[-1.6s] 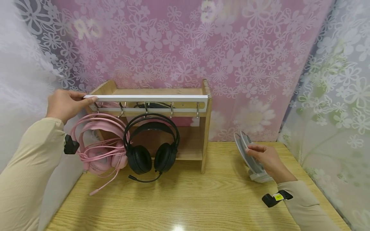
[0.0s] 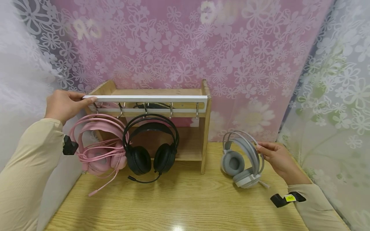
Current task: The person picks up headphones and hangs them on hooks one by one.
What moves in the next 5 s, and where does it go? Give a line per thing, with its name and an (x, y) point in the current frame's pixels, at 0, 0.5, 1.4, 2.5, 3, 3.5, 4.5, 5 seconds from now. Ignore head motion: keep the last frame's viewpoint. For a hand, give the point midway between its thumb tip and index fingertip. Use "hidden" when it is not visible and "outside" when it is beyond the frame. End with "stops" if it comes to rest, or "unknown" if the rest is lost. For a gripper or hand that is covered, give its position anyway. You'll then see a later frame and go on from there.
grey and white headphones: (243, 160) (243, 160) (242, 161) (245, 163) (244, 162) (243, 162) (229, 162) (215, 158)
right hand: (258, 144) (257, 147) (254, 149) (265, 159) (267, 155) (266, 152) (257, 149) (244, 142)

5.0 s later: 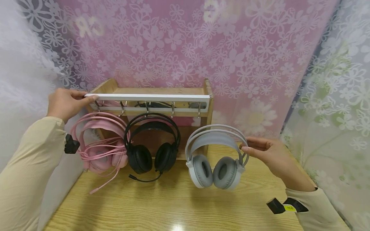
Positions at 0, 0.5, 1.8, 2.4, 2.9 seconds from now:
grey and white headphones: (216, 158) (204, 155) (196, 149) stops
right hand: (246, 143) (234, 138) (222, 130) stops

